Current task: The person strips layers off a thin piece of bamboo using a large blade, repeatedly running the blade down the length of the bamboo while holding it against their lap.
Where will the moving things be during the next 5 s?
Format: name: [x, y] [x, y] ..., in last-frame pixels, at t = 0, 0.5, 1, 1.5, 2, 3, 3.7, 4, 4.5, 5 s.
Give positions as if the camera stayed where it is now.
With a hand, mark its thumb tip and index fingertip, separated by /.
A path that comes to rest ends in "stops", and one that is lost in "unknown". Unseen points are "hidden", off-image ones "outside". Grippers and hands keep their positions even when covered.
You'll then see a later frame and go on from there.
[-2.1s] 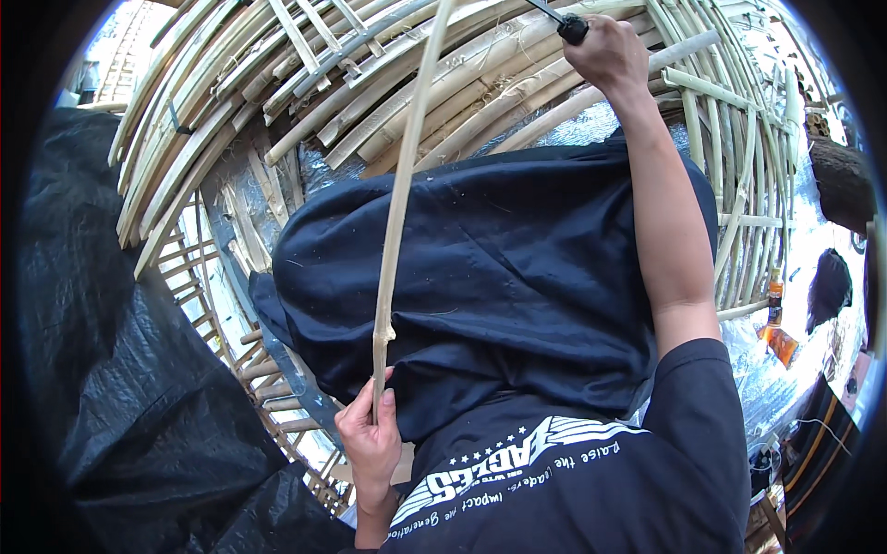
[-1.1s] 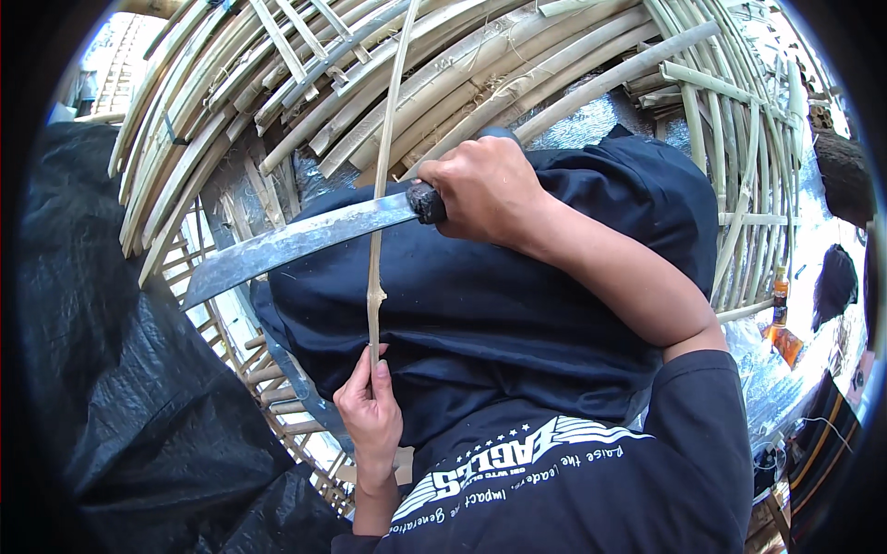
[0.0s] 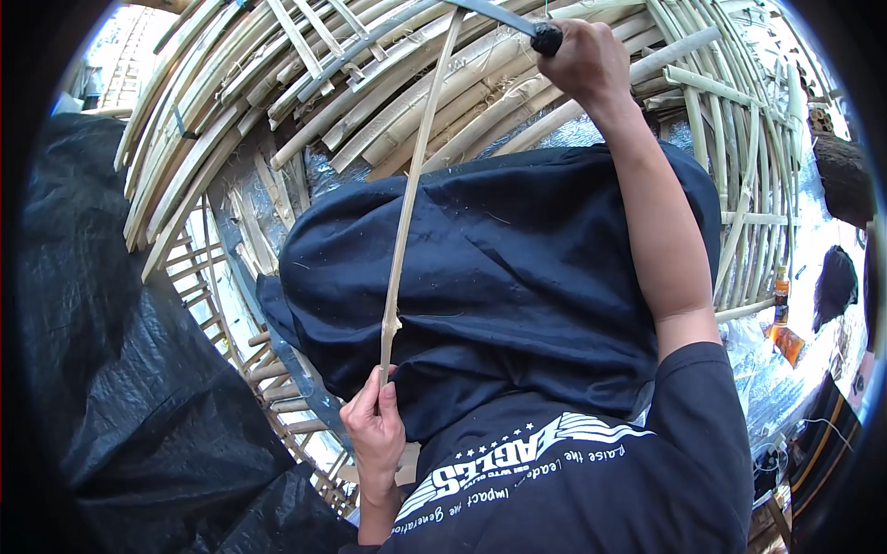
thin bamboo strip with a node: [405, 224] [421, 222] [394, 187] [394, 177] [390, 192] [376, 182] [380, 213] [399, 219] [377, 225] [416, 234]
machete with a dark handle: [485, 10] [458, 21] [359, 251] [356, 226] [347, 240] [362, 221] [354, 189] [400, 75] outside [402, 58]
left hand: [389, 381]/[386, 367] [405, 369]/[413, 358] [395, 338]/[395, 321] [409, 332]/[407, 316] [401, 345]/[400, 328] [394, 349]/[395, 334] [390, 360]/[389, 344] [400, 374]/[397, 360] [394, 386]/[392, 370] [402, 380]/[398, 365]
right hand: [545, 38]/[549, 35] [505, 64]/[525, 65] [457, 232]/[456, 214] [455, 188]/[460, 183] [450, 211]/[452, 202] [457, 189]/[458, 169] [458, 170]/[459, 155] [510, 90]/[510, 85] [532, 33]/[552, 37] [509, 80]/[506, 72]

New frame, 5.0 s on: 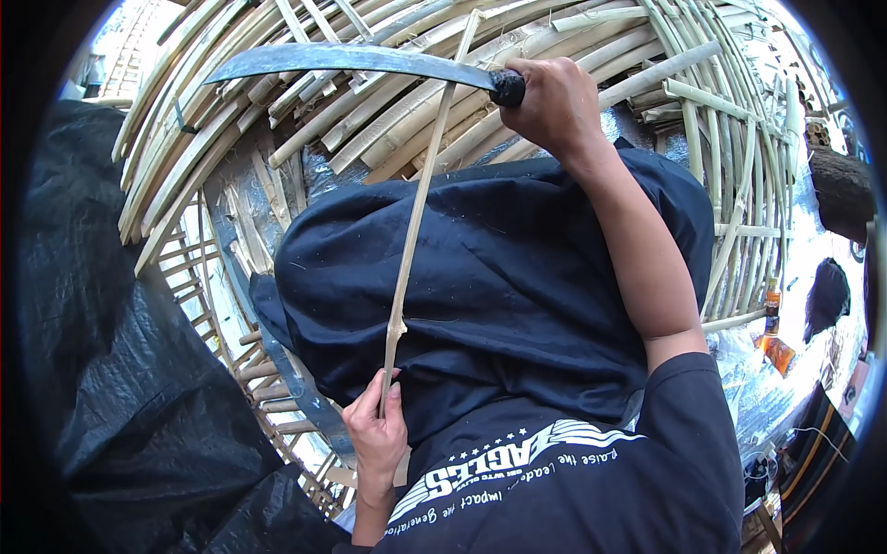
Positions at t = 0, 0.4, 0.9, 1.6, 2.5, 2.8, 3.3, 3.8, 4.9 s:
thin bamboo strip with a node: [412, 238] [421, 244] [422, 243] [439, 246] [444, 261] [438, 257] [448, 261] [433, 263] [399, 266]
machete with a dark handle: [405, 62] [492, 13] [409, 64] [393, 105] [436, 29] [419, 62] [433, 47] [409, 83] [396, 122]
left hand: [394, 383]/[390, 368] [404, 389]/[407, 380] [414, 384]/[413, 374] [434, 398]/[425, 384] [433, 416]/[425, 399] [433, 408]/[428, 394] [440, 423]/[439, 408] [440, 429]/[441, 413] [426, 429]/[416, 417]
right hand: [509, 88]/[507, 80] [525, 50]/[544, 56] [514, 97]/[516, 89] [506, 109]/[510, 106] [532, 60]/[538, 56] [519, 83]/[521, 77] [527, 78]/[536, 73] [506, 95]/[511, 89] [497, 105]/[499, 100]

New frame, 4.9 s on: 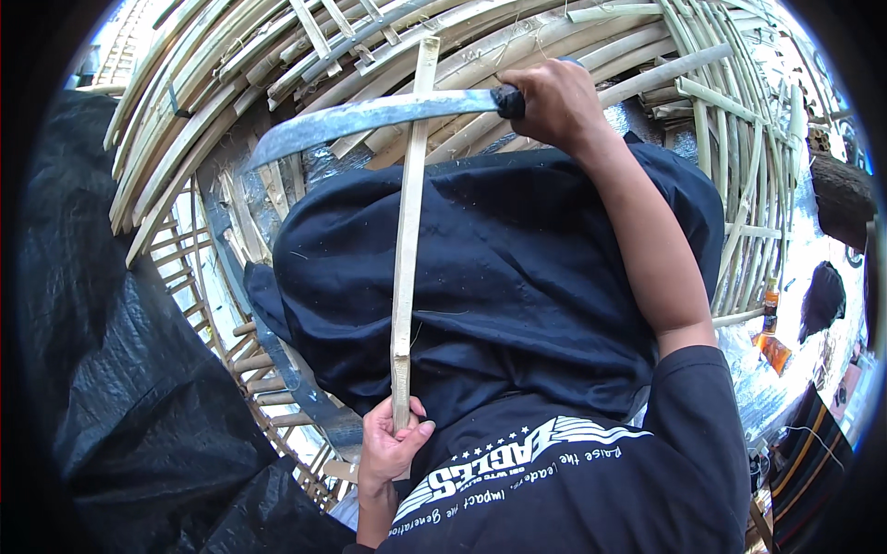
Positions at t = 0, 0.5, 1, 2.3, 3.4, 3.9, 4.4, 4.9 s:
thin bamboo strip with a node: [406, 256] [408, 255] [408, 255] [402, 220] [438, 121] [446, 120] [448, 110] [434, 146]
machete with a dark handle: [409, 107] [405, 80] [432, 46] [458, 2] [372, 190] [374, 205] [378, 185] [371, 119]
left hand: [432, 424]/[422, 412] [436, 429]/[424, 414] [433, 430]/[420, 415] [414, 417]/[412, 403] [473, 307]/[464, 307] [458, 277]/[463, 309] [457, 279]/[457, 314] [453, 306]/[451, 329]
right hand: [514, 95]/[516, 90] [509, 99]/[505, 90] [525, 70]/[525, 68] [559, 37]/[560, 28] [483, 178]/[488, 156] [475, 170]/[486, 160] [494, 148]/[504, 135] [500, 128]/[500, 116]

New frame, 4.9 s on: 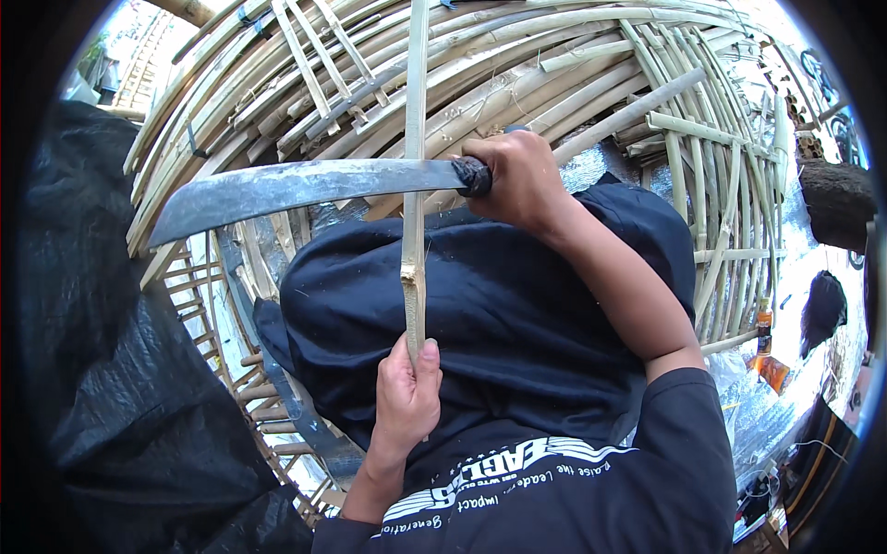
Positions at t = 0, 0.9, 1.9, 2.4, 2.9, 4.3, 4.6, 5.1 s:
thin bamboo strip with a node: [413, 201] [435, 209] [426, 207] [428, 224] [412, 235] [426, 243] [411, 220] [404, 185]
machete with a dark handle: [360, 177] [395, 166] [385, 161] [425, 91] [533, 24] [533, 23] [359, 157] [350, 239]
left hand: [430, 340]/[431, 361] [429, 352]/[427, 374] [426, 348]/[427, 368] [425, 366]/[424, 387] [420, 358]/[415, 377] [413, 382]/[417, 406] [402, 351]/[419, 370] [410, 326]/[422, 332]
right hand: [472, 181]/[472, 170] [492, 146]/[502, 142] [480, 154]/[496, 151] [518, 110]/[529, 109] [532, 77]/[546, 97] [522, 75]/[532, 92] [472, 169]/[472, 158] [443, 209]/[455, 201]

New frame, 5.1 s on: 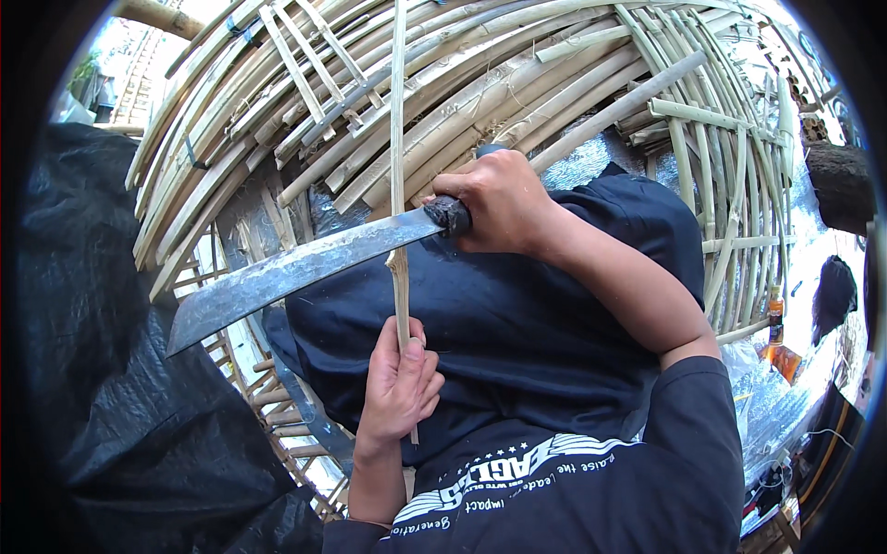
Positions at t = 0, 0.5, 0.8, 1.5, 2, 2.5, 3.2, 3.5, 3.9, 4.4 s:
thin bamboo strip with a node: [398, 191] [402, 207] [421, 236] [451, 267] [377, 239] [387, 243] [364, 233] [337, 209] [323, 128] [225, 164]
machete with a dark handle: [346, 248] [368, 160] [403, 70] [524, 12] [503, 18] [478, 24] [440, 48] [429, 54] [380, 103] [388, 100]
left hand: [411, 333]/[423, 338] [419, 349]/[425, 354] [426, 387]/[430, 388] [430, 410]/[435, 408] [398, 364]/[392, 365] [402, 363]/[399, 363] [388, 355]/[387, 357] [404, 341]/[385, 344] [415, 182]/[372, 171] [340, 183]/[299, 195]
right hand: [439, 212]/[451, 203] [473, 145]/[485, 144] [509, 104]/[515, 102] [534, 61]/[545, 75] [514, 68]/[542, 80] [508, 60]/[526, 97] [461, 128]/[514, 135] [475, 157]/[493, 149] [456, 215]/[455, 196] [452, 202]/[464, 188]

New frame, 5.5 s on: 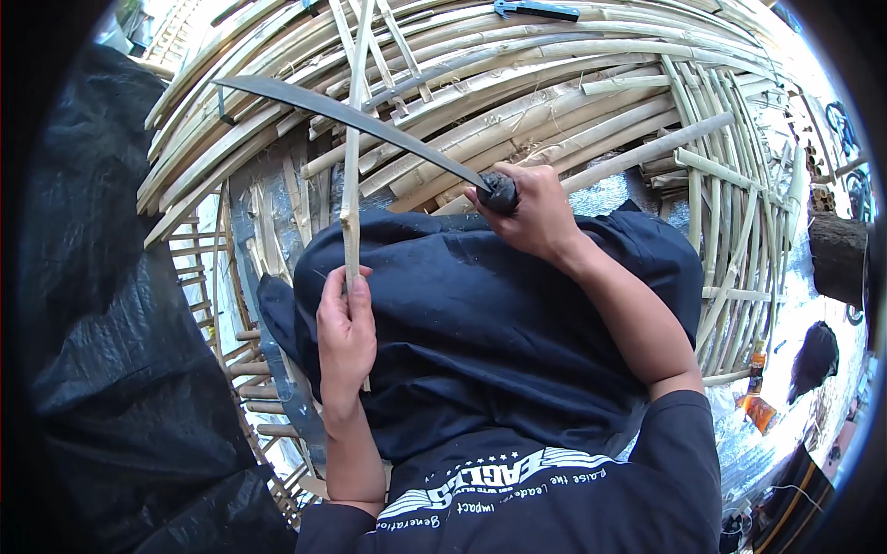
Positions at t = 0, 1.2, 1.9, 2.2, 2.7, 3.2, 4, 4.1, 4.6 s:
thin bamboo strip with a node: [351, 173] [448, 166] [454, 194] [466, 217] [448, 214] [451, 238] [447, 231] [439, 226] [444, 214]
machete with a dark handle: [395, 137] [381, 193] [409, 133] [473, 58] [419, 137] [543, 49] [508, 51] [458, 69] [386, 186]
left hand: [356, 275]/[367, 275] [441, 264]/[449, 268] [437, 311]/[440, 310] [440, 333]/[444, 327] [420, 331]/[424, 324] [407, 371]/[416, 360] [409, 375]/[416, 362] [411, 367]/[415, 354] [429, 340]/[430, 329]
right hand: [469, 192]/[491, 191] [479, 197]/[492, 195] [507, 143]/[521, 149] [538, 124]/[544, 125] [513, 151]/[521, 153] [573, 101]/[576, 97] [543, 104]/[550, 106] [520, 125]/[528, 127] [480, 192]/[489, 183]

